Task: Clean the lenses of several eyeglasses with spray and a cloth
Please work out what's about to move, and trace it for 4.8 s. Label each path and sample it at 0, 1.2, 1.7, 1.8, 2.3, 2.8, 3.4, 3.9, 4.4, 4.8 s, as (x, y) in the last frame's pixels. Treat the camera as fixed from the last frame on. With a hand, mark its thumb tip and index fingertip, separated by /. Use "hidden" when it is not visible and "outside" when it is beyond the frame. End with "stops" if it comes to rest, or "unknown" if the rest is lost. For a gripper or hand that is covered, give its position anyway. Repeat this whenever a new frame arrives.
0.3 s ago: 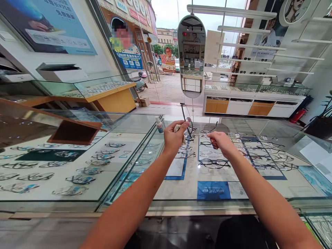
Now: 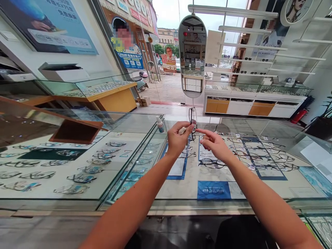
black-framed eyeglasses: (192, 124) (200, 130) (202, 133) (203, 133) (203, 133) (203, 133) (206, 131) (204, 135) stops
beige cleaning cloth: (183, 131) (189, 135) (191, 137) (192, 137) (192, 138) (191, 136) (183, 134) hidden hidden hidden
left hand: (193, 125)/(191, 126) (202, 131)/(199, 132) (207, 134)/(202, 135) (207, 134)/(202, 135) (206, 135)/(203, 135) (204, 132)/(201, 135) (186, 134)/(185, 134) (204, 136)/(201, 138) (203, 140)/(201, 143) (199, 143)/(200, 145)
right hand: (200, 141)/(193, 131) (209, 136)/(209, 119) (205, 137)/(207, 122) (205, 137)/(206, 123) (204, 140)/(205, 130) (197, 141)/(199, 137) (203, 132)/(202, 138) (200, 135)/(205, 144) (200, 137)/(207, 147) (200, 137)/(201, 145)

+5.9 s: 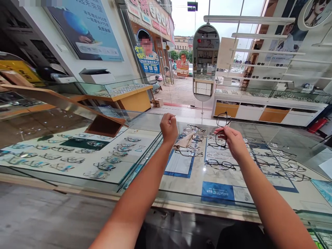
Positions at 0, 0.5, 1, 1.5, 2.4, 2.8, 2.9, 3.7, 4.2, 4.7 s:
black-framed eyeglasses: (222, 129) (222, 130) (220, 129) (218, 131) (209, 138) (213, 135) (215, 133) stops
beige cleaning cloth: (184, 142) (184, 142) (184, 142) (184, 142) (184, 142) (184, 142) (184, 142) (184, 142) (184, 142) (190, 137)
small spray bottle: (171, 123) (171, 122) (180, 119) (201, 134) (198, 136) (201, 136) (204, 140) (172, 123) (174, 126) (174, 126)
left hand: (172, 117)/(174, 121) (176, 124)/(168, 117) (181, 121)/(181, 119) (199, 128)/(202, 136) (200, 127)/(199, 139) (204, 129)/(199, 141) (209, 137)/(200, 145) (177, 127)/(173, 124) (173, 122)/(162, 115) (190, 137)/(187, 137)
right hand: (223, 125)/(215, 131) (224, 124)/(216, 129) (222, 125)/(215, 129) (218, 127)/(211, 133) (208, 137)/(202, 145) (213, 131)/(206, 139) (215, 129)/(208, 135) stops

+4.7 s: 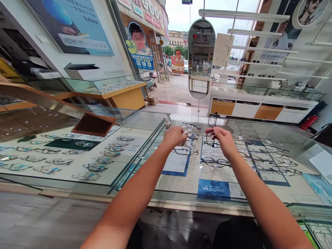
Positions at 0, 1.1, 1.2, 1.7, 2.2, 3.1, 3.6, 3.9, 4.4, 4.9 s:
beige cleaning cloth: (185, 135) (203, 144) (203, 144) (204, 145) (204, 145) (205, 145) (205, 144) stops
left hand: (185, 136)/(183, 135) (205, 131)/(210, 131) (206, 132)/(209, 132) (211, 139)/(209, 142) (208, 138)/(211, 138) (213, 145)/(210, 144) (210, 138)/(212, 139) (212, 139)/(211, 143) (215, 138)/(212, 135) (209, 131)/(209, 137)

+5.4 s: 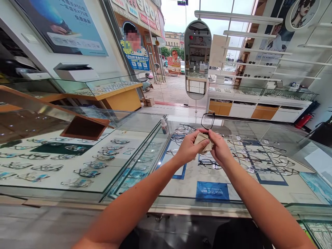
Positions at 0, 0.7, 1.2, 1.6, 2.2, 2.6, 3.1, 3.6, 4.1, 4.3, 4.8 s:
black-framed eyeglasses: (207, 131) (214, 128) (205, 138) (206, 138) (202, 141) (205, 139) (205, 139) (201, 141) (203, 140) (202, 141) (213, 129)
beige cleaning cloth: (203, 142) (199, 139) (195, 136) (197, 137) (195, 139) (197, 137) (196, 139) (194, 139) (196, 138) (194, 139) (171, 121)
left hand: (212, 141)/(209, 134) (198, 125)/(203, 133) (192, 121)/(198, 128) (201, 131)/(199, 131) (201, 128)/(198, 134) (203, 135)/(201, 131) (197, 125)/(199, 135) (201, 128)/(198, 134) (204, 134)/(200, 133) (197, 125)/(196, 134) (173, 120)/(172, 116)
right hand: (209, 129)/(199, 130) (217, 124)/(209, 129) (202, 135)/(200, 144) (204, 134)/(202, 144) (199, 140)/(197, 151) (203, 135)/(202, 145) (203, 136)/(201, 147) (199, 139)/(197, 149) (201, 137)/(198, 147) (200, 138)/(196, 149) (215, 125)/(209, 132)

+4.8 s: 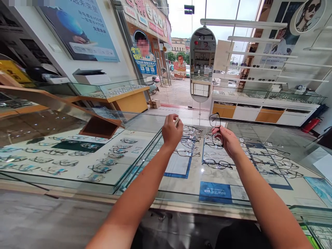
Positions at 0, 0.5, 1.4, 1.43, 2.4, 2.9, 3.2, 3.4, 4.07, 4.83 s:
black-framed eyeglasses: (216, 130) (216, 130) (210, 134) (209, 135) (212, 141) (213, 142) (213, 141) (214, 140) (207, 125) (219, 89)
beige cleaning cloth: (177, 122) (172, 129) (160, 143) (160, 143) (160, 143) (160, 143) (160, 143) (160, 143) (160, 143) hidden
left hand: (179, 121)/(178, 117) (171, 125)/(173, 119) (196, 122)/(193, 128) (196, 123)/(193, 129) (209, 146)/(199, 130) (210, 147)/(202, 131) (209, 145)/(201, 130) (209, 144)/(199, 130) (205, 130)/(187, 123) (208, 101)/(184, 81)
right hand: (218, 126)/(213, 133) (218, 126)/(214, 133) (211, 132)/(206, 141) (210, 132)/(205, 142) (210, 138)/(211, 149) (211, 139)/(212, 150) (212, 136)/(213, 146) (215, 133)/(213, 145) (215, 132)/(220, 117) (233, 103)/(240, 80)

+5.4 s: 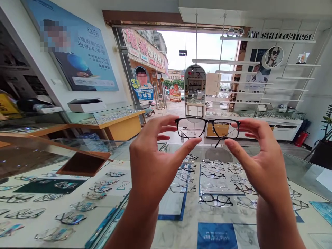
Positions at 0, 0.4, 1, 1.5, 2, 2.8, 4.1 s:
black-framed eyeglasses: (208, 128) (209, 129) (213, 131) (214, 131) (216, 130) (215, 131) (214, 127)
left hand: (200, 138)/(180, 118) (198, 138)/(181, 121) (201, 139)/(186, 125) (201, 139)/(188, 123) (202, 139)/(191, 124) (201, 137)/(192, 122) (206, 135)/(191, 117)
right hand: (226, 140)/(236, 121) (226, 139)/(236, 123) (231, 140)/(237, 124) (231, 143)/(240, 126) (233, 143)/(241, 124) (233, 144)/(241, 125) (231, 129)/(233, 124)

